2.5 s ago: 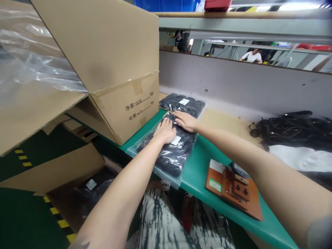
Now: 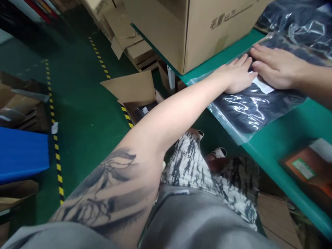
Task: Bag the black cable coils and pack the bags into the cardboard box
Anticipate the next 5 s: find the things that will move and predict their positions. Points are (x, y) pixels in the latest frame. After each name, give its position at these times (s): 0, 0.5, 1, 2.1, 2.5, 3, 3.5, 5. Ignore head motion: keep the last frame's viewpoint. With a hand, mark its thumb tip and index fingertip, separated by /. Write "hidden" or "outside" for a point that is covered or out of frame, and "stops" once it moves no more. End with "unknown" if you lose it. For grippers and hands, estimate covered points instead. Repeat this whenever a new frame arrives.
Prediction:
clear bag of black cable coils: (262, 89) (262, 89) (262, 89) (262, 89) (262, 89) (274, 76) (267, 84) (271, 92)
left hand: (254, 74)/(248, 60) (256, 70)/(247, 57) (252, 69)/(243, 57) (235, 52)/(237, 40) (223, 43)/(226, 36) (189, 81)/(187, 75) (211, 89)/(204, 100) (318, 98)/(310, 65)
right hand: (255, 62)/(252, 52) (254, 52)/(253, 37) (258, 52)/(255, 39) (233, 74)/(239, 57) (218, 78)/(224, 57) (225, 113)/(226, 91) (247, 132)/(232, 134) (243, 138)/(231, 141)

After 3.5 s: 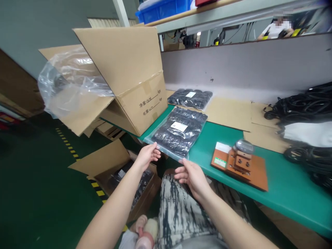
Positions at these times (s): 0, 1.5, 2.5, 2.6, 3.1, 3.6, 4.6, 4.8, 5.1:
clear bag of black cable coils: (178, 131) (187, 130) (180, 136) (179, 137) (180, 145) (180, 153) (180, 165) stops
left hand: (158, 141)/(159, 148) (200, 129)/(192, 117) (151, 150)/(152, 149) (151, 152)/(152, 151) (151, 158)/(153, 156) (159, 157)/(162, 156) (168, 164)/(173, 171) (169, 165)/(174, 170) (169, 168)/(172, 173)
right hand: (182, 158)/(180, 163) (184, 162)/(183, 167) (191, 167)/(189, 177) (192, 169)/(190, 179) (201, 169)/(196, 175) (202, 167)/(194, 170) (198, 168)/(189, 171) (196, 169)/(188, 172) (195, 170)/(187, 175)

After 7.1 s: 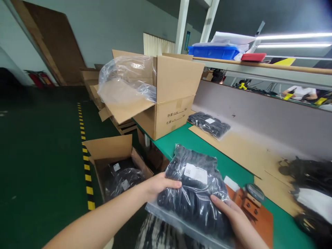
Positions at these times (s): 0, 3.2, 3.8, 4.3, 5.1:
clear bag of black cable coils: (193, 190) (186, 155) (94, 150) outside (138, 74)
left hand: (182, 186)/(182, 181) (167, 156)/(174, 163) (77, 159)/(87, 166) outside/(19, 33) (136, 68)/(136, 76)
right hand: (211, 193)/(206, 187) (190, 134)/(191, 145) (107, 125)/(103, 137) outside (144, 72)/(145, 78)

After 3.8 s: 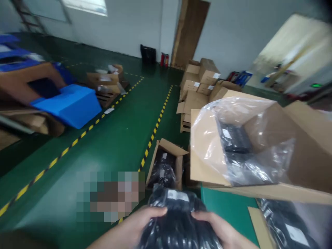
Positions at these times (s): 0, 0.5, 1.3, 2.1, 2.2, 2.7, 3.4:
clear bag of black cable coils: (177, 220) (189, 142) (238, 124) (230, 129) (231, 129) (226, 128) (228, 130)
left hand: (167, 208)/(168, 214) (187, 119)/(185, 121) (242, 117)/(236, 120) (226, 121)/(226, 116) (230, 119)/(229, 115) (236, 128)/(232, 121) (218, 127)/(216, 117)
right hand: (192, 213)/(187, 223) (233, 140)/(218, 134) (249, 127)/(244, 130) (224, 131)/(222, 140) (228, 131)/(227, 141) (237, 125)/(238, 121) (224, 122)/(224, 117)

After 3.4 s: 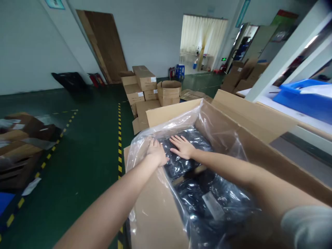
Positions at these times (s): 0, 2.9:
left hand: (170, 158)/(163, 143) outside
right hand: (173, 147)/(172, 137) outside

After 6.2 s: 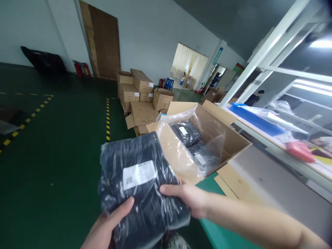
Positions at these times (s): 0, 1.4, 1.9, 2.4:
clear bag of black cable coils: (141, 187) (196, 131) (194, 127) (205, 149)
left hand: (136, 199)/(128, 189) (201, 125)/(197, 127) (198, 122)/(195, 124) (208, 142)/(205, 144)
right hand: (162, 191)/(155, 187) (215, 147)/(210, 146) (226, 146)/(230, 144) (240, 144)/(246, 146)

